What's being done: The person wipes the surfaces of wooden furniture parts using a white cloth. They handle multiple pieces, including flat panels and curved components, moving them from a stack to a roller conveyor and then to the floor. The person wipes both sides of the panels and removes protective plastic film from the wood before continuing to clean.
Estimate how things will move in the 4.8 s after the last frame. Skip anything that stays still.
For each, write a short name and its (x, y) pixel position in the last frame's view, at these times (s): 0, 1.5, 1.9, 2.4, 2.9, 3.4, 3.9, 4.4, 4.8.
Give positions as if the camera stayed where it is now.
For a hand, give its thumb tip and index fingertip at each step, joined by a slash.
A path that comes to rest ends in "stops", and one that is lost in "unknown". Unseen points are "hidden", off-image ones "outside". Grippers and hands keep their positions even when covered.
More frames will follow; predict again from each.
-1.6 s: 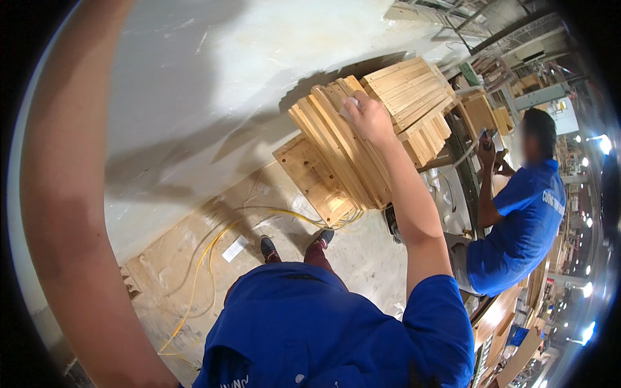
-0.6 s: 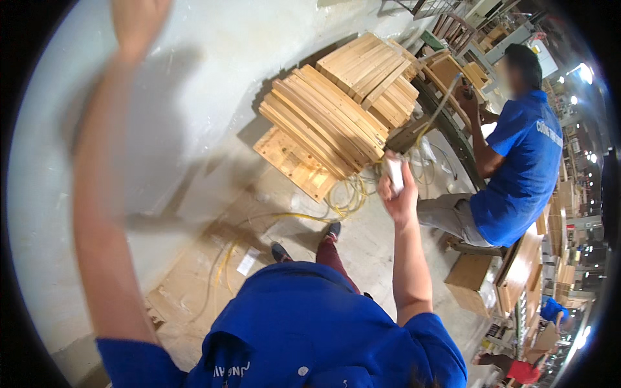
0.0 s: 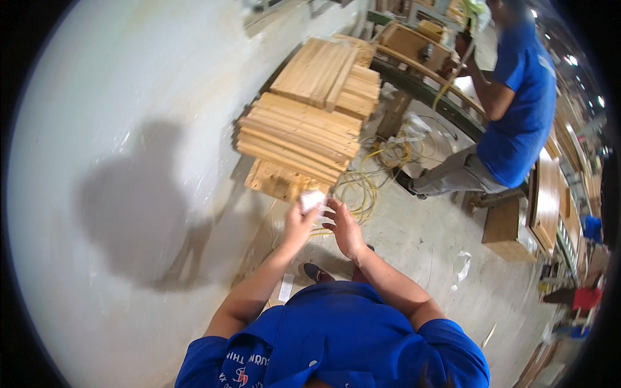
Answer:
white cloth: (311, 201) hidden hidden hidden hidden hidden (569, 292) (573, 294) (578, 277)
left hand: (315, 205)/(310, 194) (493, 264)/(489, 261) (531, 286)/(530, 285) (549, 251)/(548, 250) (549, 232)/(547, 230) (554, 243)/(552, 243) (570, 288)/(569, 290) (573, 293)/(572, 293) (576, 276)/(577, 274)
right hand: (343, 203)/(324, 200) (459, 362)/(455, 362) (452, 349)/(452, 349) (518, 355)/(516, 355) (513, 336)/(510, 337) (539, 315)/(537, 315) (568, 297)/(569, 294) (572, 295)/(572, 293) (577, 278)/(577, 275)

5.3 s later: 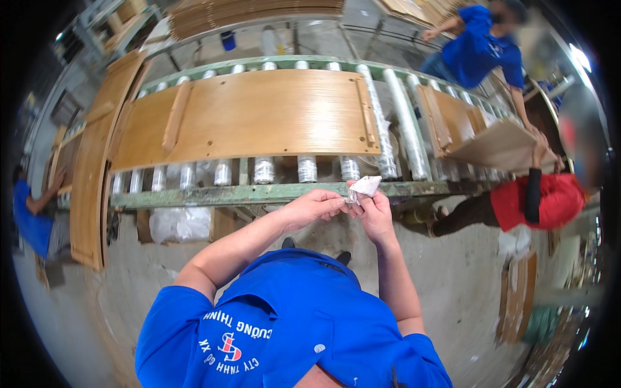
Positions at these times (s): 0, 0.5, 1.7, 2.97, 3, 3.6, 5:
white cloth: (364, 187) (355, 187) (364, 186) (326, 205) (327, 205) (349, 184) (358, 84)
left hand: (343, 201)/(345, 213) (358, 202)/(356, 202) (367, 205)/(366, 197) (320, 217)/(316, 213) (320, 217)/(318, 213) (345, 193)/(342, 200) (288, 130)/(282, 118)
right hand: (360, 191)/(349, 185) (357, 195)/(350, 194) (367, 190)/(356, 184) (328, 215)/(318, 202) (329, 213)/(319, 201) (348, 195)/(342, 184) (362, 84)/(363, 84)

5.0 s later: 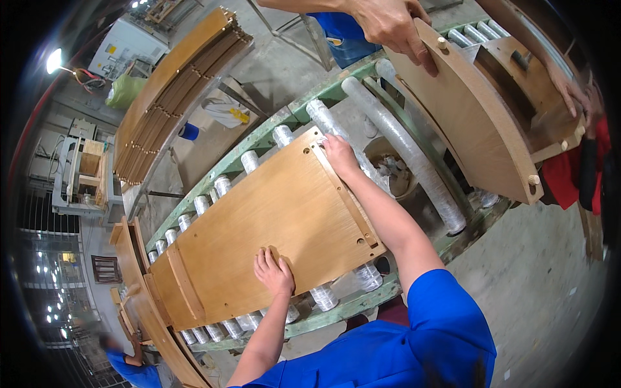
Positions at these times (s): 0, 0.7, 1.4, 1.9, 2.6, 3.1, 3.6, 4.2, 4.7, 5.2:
white cloth: (321, 142) (336, 159) (376, 213) (374, 186) (323, 143) (333, 159) (365, 210) (368, 182) (327, 127) (325, 128)
right hand: (325, 140)/(327, 135) (336, 159)/(338, 160) (381, 212)/(382, 211) (371, 190)/(369, 177) (329, 148)/(327, 136) (339, 163)/(338, 160) (373, 216)/(371, 211) (371, 184)/(367, 178) (326, 125)/(322, 121) (324, 125)/(324, 122)

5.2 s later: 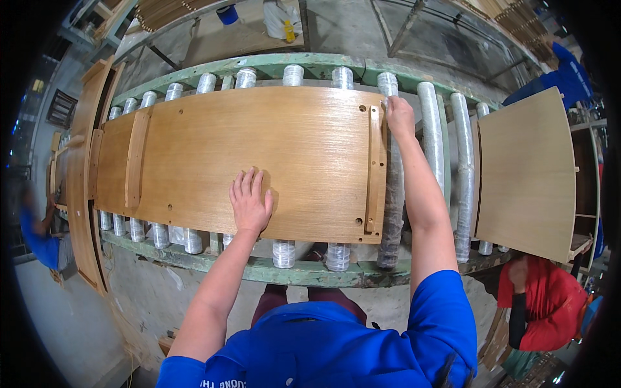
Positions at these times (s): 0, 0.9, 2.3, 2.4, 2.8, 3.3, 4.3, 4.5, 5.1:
white cloth: (385, 103) (387, 167) (391, 236) (400, 240) (367, 222) (234, 220) (174, 217) (174, 204) (204, 120)
long wooden panel with three cleats: (211, 160) (211, 160) (211, 160) (226, 161) (245, 160) (272, 159) stops
left hand: (269, 192)/(260, 173) (268, 189)/(260, 171) (279, 187)/(270, 168) (286, 187)/(276, 167) (330, 216)/(328, 200) (227, 237)/(230, 231) (171, 221)/(182, 228) (180, 210)/(187, 221) (169, 180)/(161, 169)
right hand: (388, 100)/(388, 98) (392, 165)/(391, 161) (393, 238)/(394, 235) (404, 241)/(404, 235) (372, 226)/(371, 220) (239, 222)/(226, 215) (176, 227)/(174, 217) (174, 210)/(172, 208) (203, 124)/(206, 115)

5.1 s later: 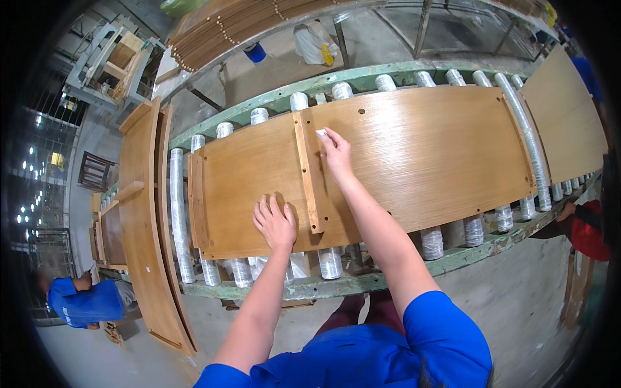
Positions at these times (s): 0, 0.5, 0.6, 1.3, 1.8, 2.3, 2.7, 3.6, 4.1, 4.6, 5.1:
white cloth: (321, 133) (306, 118) (303, 120) (315, 182) (324, 227) (323, 134) (312, 121) (322, 155) (331, 207) (333, 216) (338, 239)
right hand: (323, 136)/(320, 129) (305, 120)/(307, 116) (304, 122)/(306, 119) (317, 185)/(317, 183) (327, 229)/(327, 226) (324, 135)/(323, 132) (312, 117)/(315, 116) (322, 152)/(324, 152) (333, 205)/(335, 205) (334, 216)/(337, 214) (340, 234)/(341, 231)

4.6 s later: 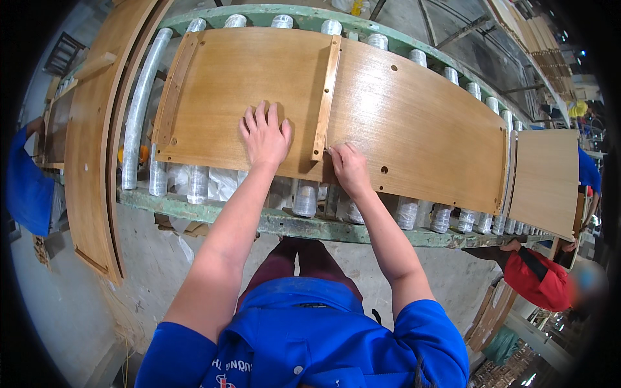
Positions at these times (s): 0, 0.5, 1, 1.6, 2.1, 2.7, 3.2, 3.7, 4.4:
white cloth: (329, 150) (329, 176) (251, 96) (177, 122) (182, 122) hidden hidden hidden hidden
left hand: (285, 121)/(273, 104) (285, 120)/(272, 103) (310, 125)/(297, 107) (328, 129)/(321, 111) (324, 126)/(323, 113) (325, 127)/(325, 115) stops
right hand: (332, 151)/(334, 150) (334, 171)/(335, 168) (252, 93)/(249, 90) (172, 118)/(175, 117) (178, 117)/(183, 114) (201, 55)/(206, 50) (203, 42)/(206, 39) (209, 37)/(212, 33) (218, 27)/(220, 23)

